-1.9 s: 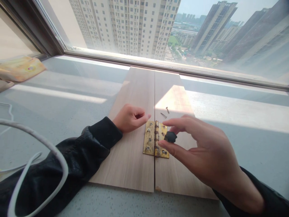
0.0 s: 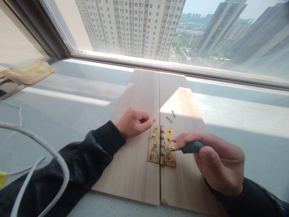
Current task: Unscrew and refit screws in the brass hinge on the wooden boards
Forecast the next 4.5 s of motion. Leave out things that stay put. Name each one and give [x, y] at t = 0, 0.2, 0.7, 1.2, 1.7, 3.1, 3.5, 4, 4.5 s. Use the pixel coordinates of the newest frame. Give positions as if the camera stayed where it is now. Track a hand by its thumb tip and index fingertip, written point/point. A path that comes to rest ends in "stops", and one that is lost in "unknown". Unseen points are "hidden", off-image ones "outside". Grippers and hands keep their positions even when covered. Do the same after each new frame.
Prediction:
black-handled screwdriver: [189, 148] [189, 148] [191, 149] [193, 155] [195, 159] [189, 148] [185, 148] [190, 143] [192, 148]
right hand: [203, 150]/[186, 141] [203, 150]/[185, 141] [205, 149]/[184, 146] [203, 156]/[197, 169] [199, 158]/[197, 170] [182, 155]/[184, 141] [180, 155]/[177, 143] [187, 149]/[184, 141] [182, 152]/[201, 158]

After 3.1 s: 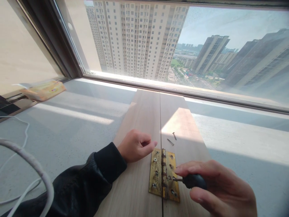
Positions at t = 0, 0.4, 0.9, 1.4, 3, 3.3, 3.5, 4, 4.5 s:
black-handled screwdriver: [191, 181] [186, 181] [191, 175] [194, 180] [191, 182] [190, 178] [188, 175] [185, 170] [189, 175]
left hand: [154, 143]/[141, 148] [154, 143]/[141, 148] [154, 144]/[141, 148] [155, 143]/[141, 148] [193, 187]/[178, 177] [196, 188]/[179, 188] [204, 188]/[175, 181] [202, 173]/[172, 173] [195, 192]/[197, 180]
right hand: [184, 189]/[185, 172] [182, 188]/[178, 174] [189, 181]/[185, 172] [184, 184]/[204, 193] [201, 137]/[201, 146] unknown

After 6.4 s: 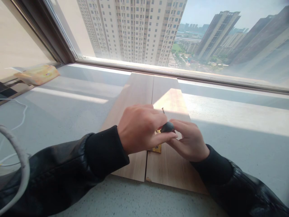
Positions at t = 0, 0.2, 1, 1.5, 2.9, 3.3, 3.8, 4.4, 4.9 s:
left hand: [176, 134]/[159, 127] [174, 138]/[179, 127] [176, 141]/[173, 128] [172, 136]/[167, 127] [175, 142]/[172, 133] [178, 130]/[159, 130] [181, 138]/[169, 128] [176, 135]/[171, 129] [176, 139]/[180, 128]
right hand: [162, 136]/[167, 137] [165, 137]/[166, 138] [165, 138]/[164, 136] [161, 142]/[162, 136] [161, 139]/[161, 136] [160, 136]/[165, 133] [162, 139]/[161, 134] [161, 136]/[164, 132] [162, 136]/[163, 132]

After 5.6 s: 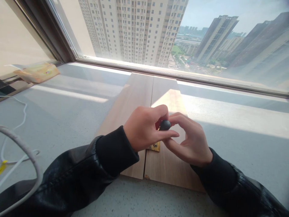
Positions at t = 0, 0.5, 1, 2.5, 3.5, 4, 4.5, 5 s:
black-handled screwdriver: [164, 126] [169, 126] [170, 126] [148, 97] [155, 110] [163, 126] [163, 126] [165, 133]
small metal screw: hidden hidden hidden [156, 138] [153, 120] [151, 108] stops
left hand: [178, 134]/[164, 125] [181, 134]/[163, 127] [173, 137]/[168, 133] [163, 101]/[152, 104] [165, 119]/[158, 118] [169, 145]/[165, 139] [167, 145]/[159, 141] [162, 148]/[161, 144]
right hand: [165, 133]/[166, 127] [162, 128]/[180, 135] [168, 129]/[175, 131] [158, 134]/[166, 141] [171, 106]/[175, 116] [153, 133]/[173, 138] [153, 131]/[175, 139] [153, 137]/[168, 142]

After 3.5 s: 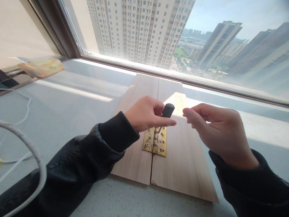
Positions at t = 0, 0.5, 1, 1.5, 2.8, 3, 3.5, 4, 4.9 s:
black-handled screwdriver: [166, 115] [174, 132] [174, 132] [177, 140] [177, 147] [179, 146] [177, 143] [180, 136] [182, 141]
small metal screw: [162, 121] [161, 112] stops
left hand: [177, 125]/[168, 123] [182, 153]/[175, 146] [180, 153]/[169, 147] [174, 156]/[171, 151] [172, 156]/[177, 151] [179, 157]/[178, 150] [179, 156]/[173, 149] [184, 152]/[170, 142] [180, 152]/[175, 150]
right hand: [184, 111]/[187, 122] [165, 139]/[184, 146] [166, 137]/[187, 147] [166, 144]/[179, 150] [170, 153]/[195, 160] [175, 149]/[195, 162] [175, 148]/[192, 155] [174, 143]/[201, 156] [176, 139]/[200, 156]

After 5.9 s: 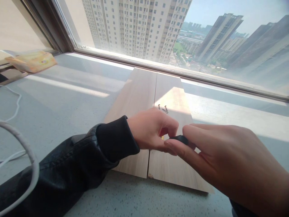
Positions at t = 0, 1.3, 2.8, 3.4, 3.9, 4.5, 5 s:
black-handled screwdriver: [180, 140] [178, 142] [143, 104] [143, 104] [142, 105] [143, 104] [147, 104]
small metal screw: hidden hidden [159, 157] hidden hidden hidden [174, 115]
left hand: [177, 151]/[167, 143] [179, 154]/[178, 146] [151, 106]/[143, 106] [150, 107]/[143, 107] [151, 108]/[144, 106] [151, 106]/[143, 107] [154, 108]/[150, 107]
right hand: [171, 145]/[192, 150] [178, 147]/[173, 145] [169, 144]/[170, 150] [164, 188]/[167, 188] [149, 203]/[154, 208] [173, 114]/[173, 114] [162, 122]/[168, 132]

